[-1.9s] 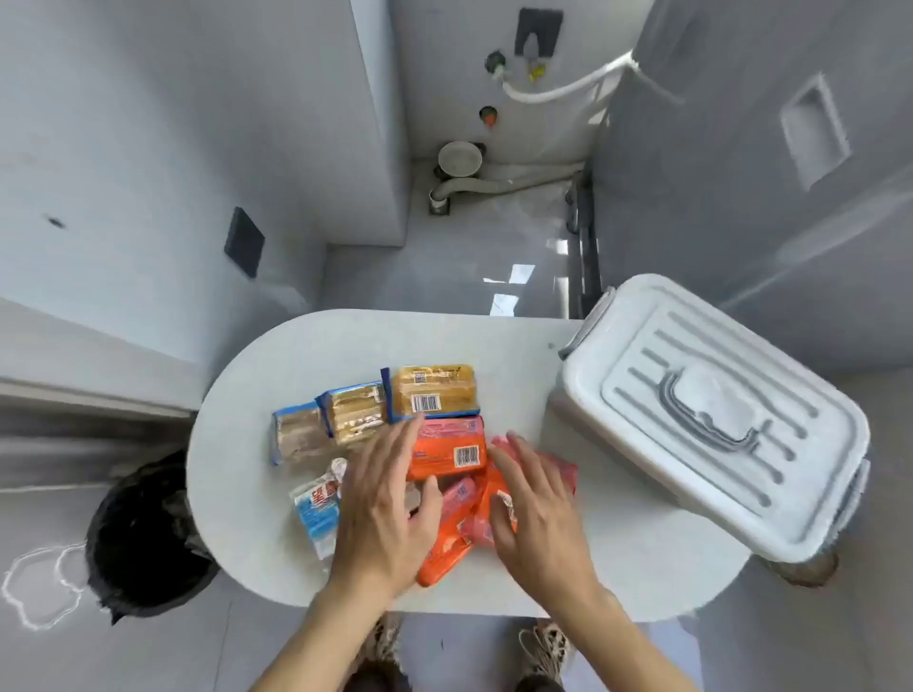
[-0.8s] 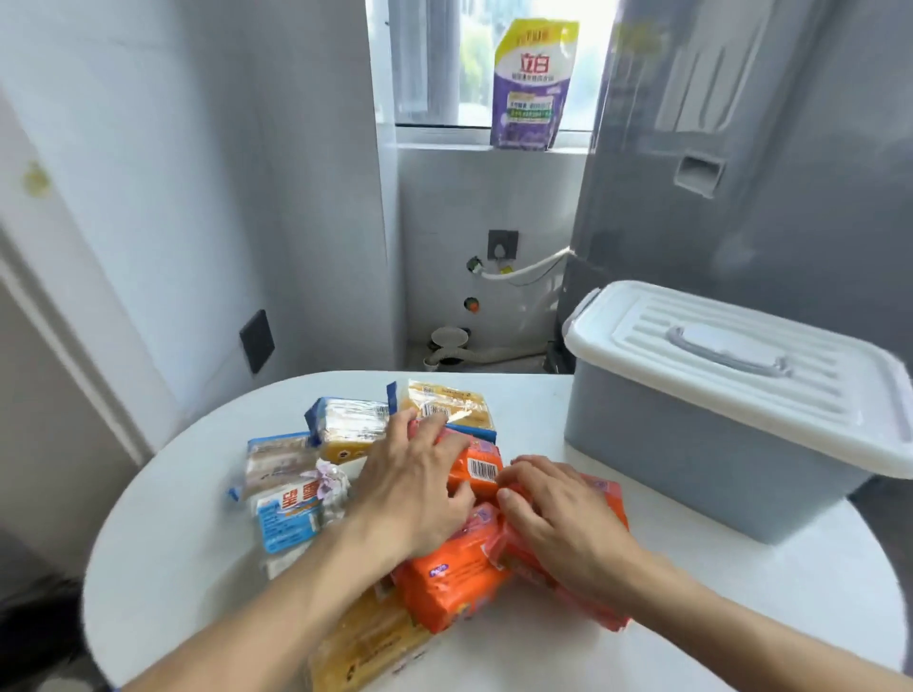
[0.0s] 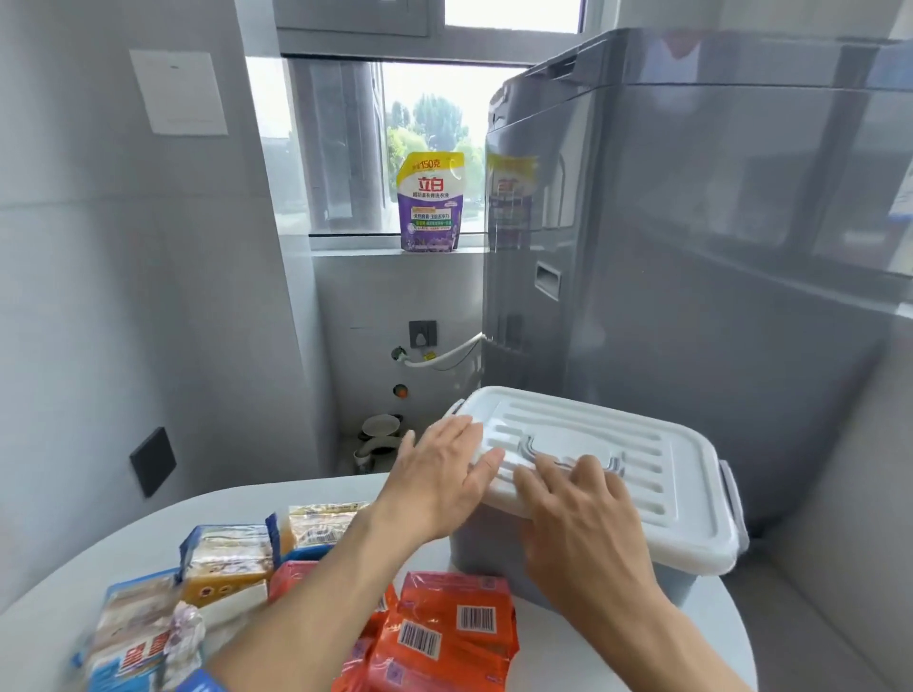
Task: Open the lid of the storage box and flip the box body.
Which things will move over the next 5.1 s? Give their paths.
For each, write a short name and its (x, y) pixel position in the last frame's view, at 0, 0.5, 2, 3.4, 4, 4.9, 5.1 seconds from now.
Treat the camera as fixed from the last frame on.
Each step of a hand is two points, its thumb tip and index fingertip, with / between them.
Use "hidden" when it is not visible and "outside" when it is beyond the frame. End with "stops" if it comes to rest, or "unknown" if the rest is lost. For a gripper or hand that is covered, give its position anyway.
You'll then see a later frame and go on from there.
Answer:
white box lid with handle: (592, 468) (591, 471) (534, 455) (593, 520) (586, 618) stops
blue storage box: (571, 542) (571, 542) (571, 542) (353, 376) (567, 495) (590, 507) (590, 507)
orange soap pack: (435, 661) (435, 661) (435, 661) (435, 661) (435, 661) (435, 661) outside
left hand: (493, 449)/(484, 425) (487, 440)/(471, 412) (519, 520)/(504, 443) (338, 434)/(334, 410) (525, 505)/(539, 489) (464, 516)/(480, 472) outside/(467, 630)
right hand: (547, 537)/(537, 500) (544, 545)/(521, 504) (548, 512)/(573, 482) (603, 580)/(621, 574) (640, 536)/(634, 494) (621, 564)/(628, 536) (496, 623)/(473, 599)

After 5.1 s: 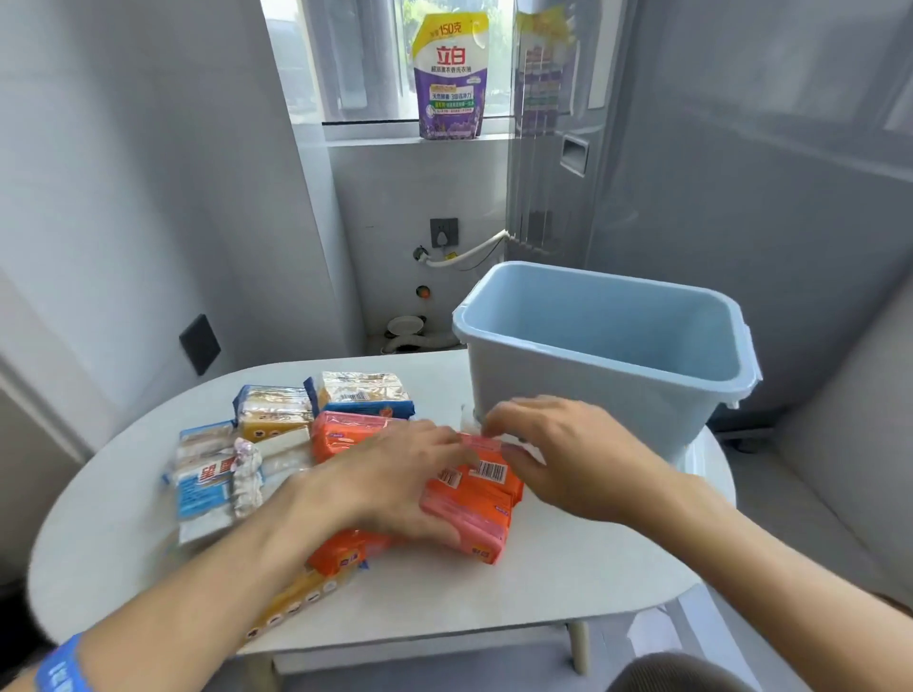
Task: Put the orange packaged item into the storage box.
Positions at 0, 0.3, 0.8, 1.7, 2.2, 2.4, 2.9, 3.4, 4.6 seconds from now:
orange soap pack: (459, 514) (445, 508) (375, 280) (538, 354) (532, 354) (533, 359) (544, 364) (518, 341) (518, 341)
orange soap pack: (485, 468) (467, 459) (536, 338) (639, 360) (646, 368) (642, 377) (654, 394) hidden (651, 368)
orange soap pack: (349, 435) (349, 435) (349, 435) (349, 435) (349, 435) (349, 435) (349, 435) (349, 435) (593, 235)
orange soap pack: (349, 546) (349, 546) (349, 546) (349, 546) (349, 546) (349, 546) (349, 546) (349, 546) (456, 275)
left hand: (461, 526)/(481, 461) (408, 513)/(440, 470) (375, 276)/(401, 275) (522, 358)/(515, 345) (512, 368)/(516, 366) (507, 368)/(517, 367) (530, 385)/(548, 373) (435, 305)/(457, 300) (466, 235)/(474, 248)
right hand: (504, 446)/(486, 430) (479, 494)/(463, 459) (552, 332)/(510, 334) (639, 342)/(630, 329) (641, 348)/(611, 360) (642, 353)/(602, 369) (644, 376)/(613, 405) (553, 303)/(526, 311) (599, 230)/(576, 242)

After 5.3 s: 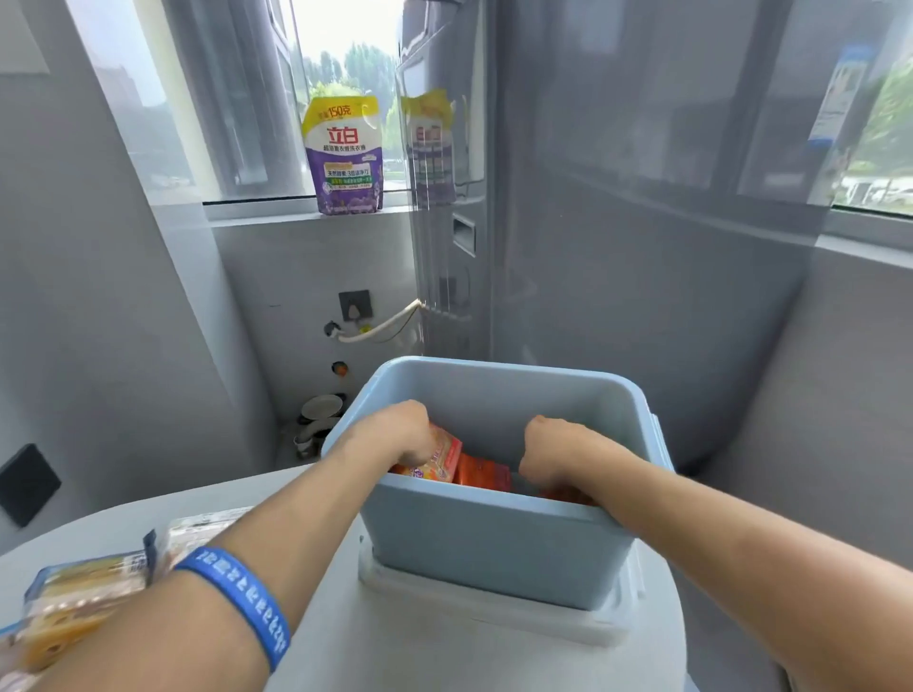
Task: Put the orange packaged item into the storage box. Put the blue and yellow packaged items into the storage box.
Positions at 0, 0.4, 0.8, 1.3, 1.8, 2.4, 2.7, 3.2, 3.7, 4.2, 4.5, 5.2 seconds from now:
orange soap pack: (568, 494) (550, 493) (531, 492) (506, 491) (523, 482) (465, 487) hidden hidden hidden (462, 491) hidden hidden
orange soap pack: (432, 457) (442, 459) (441, 464) (440, 466) (442, 465) (426, 475) (396, 475) stops
blue and yellow soap pack: (203, 535) (203, 535) (203, 535) (203, 535) (203, 535) (203, 535) (203, 535) (212, 546) (222, 524) (569, 419) (557, 456) (577, 483)
blue and yellow soap pack: (83, 602) (83, 602) (83, 602) (83, 602) (83, 602) (83, 602) (83, 602) (116, 603) (15, 487) (452, 411) (461, 451) (469, 475)
left hand: (418, 440)/(413, 446) (413, 463)/(443, 454) (424, 475)/(458, 471) (420, 471)/(454, 466) (407, 465)/(435, 467) (405, 463)/(435, 462) (183, 483)/(216, 461) (147, 595)/(139, 564) (21, 436)/(77, 456) (489, 396)/(474, 390) (476, 448)/(455, 440) (451, 488)/(468, 449)
right hand: (527, 460)/(526, 450) (466, 511)/(450, 497) (472, 506)/(474, 488) (501, 486)/(492, 477) (541, 492)/(538, 489) (504, 478)/(467, 471) (336, 440)/(306, 456) (262, 581)/(216, 499) (183, 535)/(223, 485) (536, 396)/(561, 361) (524, 436)/(538, 403) (584, 458)/(561, 459)

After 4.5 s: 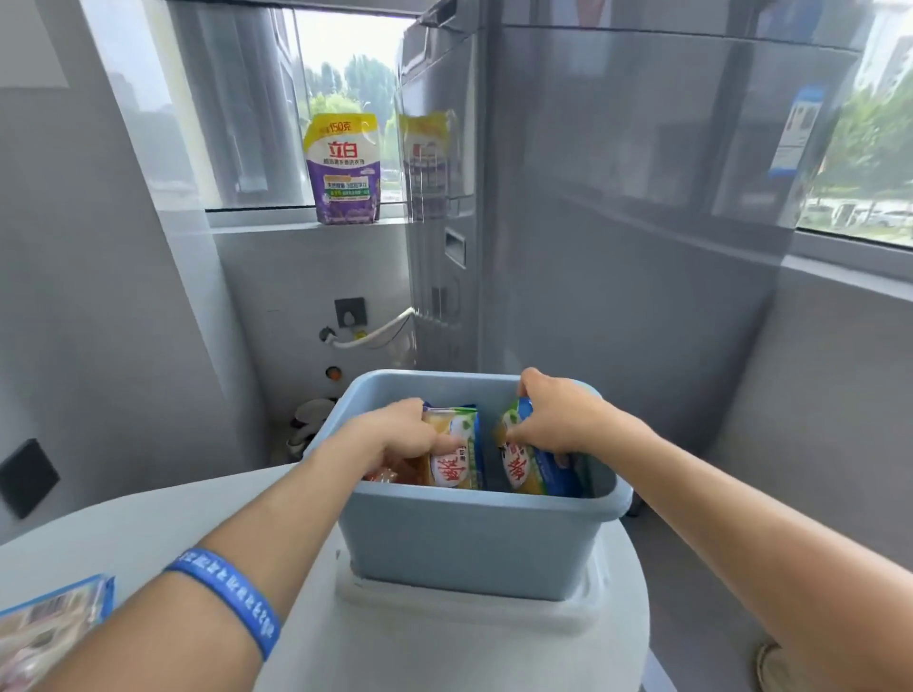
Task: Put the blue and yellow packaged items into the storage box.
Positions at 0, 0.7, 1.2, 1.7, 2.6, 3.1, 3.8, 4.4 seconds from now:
blue and yellow soap pack: (536, 454) (555, 479) (551, 485) (529, 487) (514, 481) (514, 481) (514, 481) hidden
blue and yellow soap pack: (448, 448) (455, 470) (462, 478) (461, 478) (449, 475) stops
pale soap pack with blue edges: (50, 625) (50, 625) (50, 625) (50, 625) (52, 618) outside (380, 397) (414, 463)
blue and yellow soap pack: hidden hidden hidden hidden outside outside (482, 411) (531, 483)
left hand: (461, 445)/(443, 438) (438, 482)/(455, 448) (443, 493)/(462, 452) (442, 495)/(457, 454) (49, 635)/(80, 581) (22, 539)/(10, 549) (393, 378)/(375, 376) (388, 434)/(409, 416)
right hand: (506, 434)/(520, 405) (561, 455)/(541, 456) (580, 488)/(578, 475) (547, 477)/(565, 484) outside (128, 664)/(150, 637) (465, 388)/(486, 385) (527, 457)/(483, 448)

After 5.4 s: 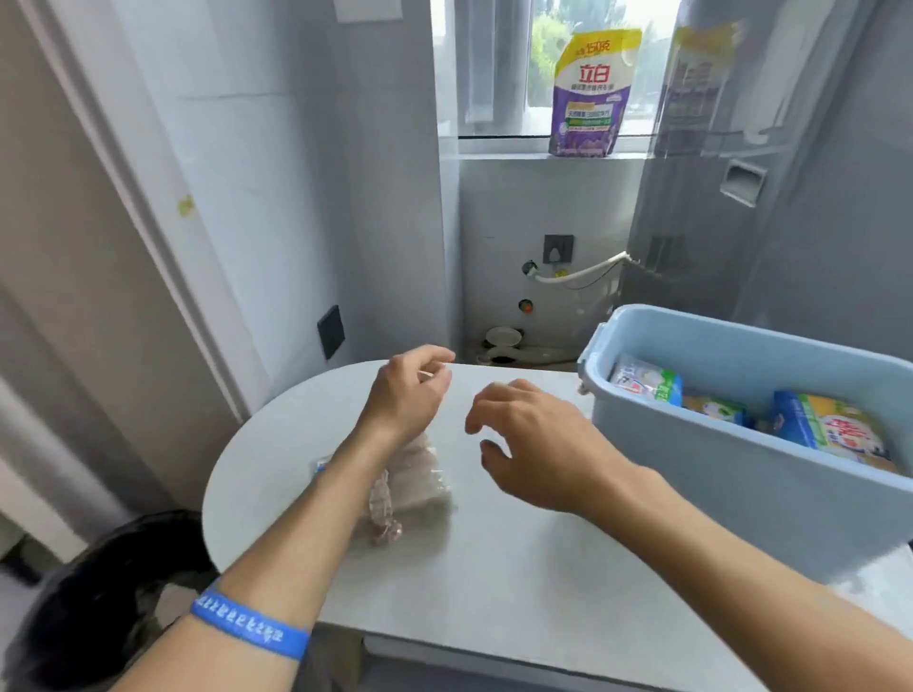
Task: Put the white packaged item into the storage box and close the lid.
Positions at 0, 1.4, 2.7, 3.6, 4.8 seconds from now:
white box lid with handle: (799, 585) (799, 585) (799, 585) (799, 585) (864, 483)
blue storage box: (756, 442) (756, 442) (568, 363) (498, 404) (499, 393)
white soap multipack with blue label: (392, 488) (763, 399) (511, 358) stops
left hand: (443, 374)/(455, 362) (669, 374)/(646, 410) (453, 404)/(463, 381) (542, 468)/(535, 427) (551, 410)/(547, 393)
right hand: (482, 441)/(462, 421) (698, 379)/(766, 408) (630, 431)/(646, 401) (590, 431)/(571, 389) (733, 488)/(781, 447)

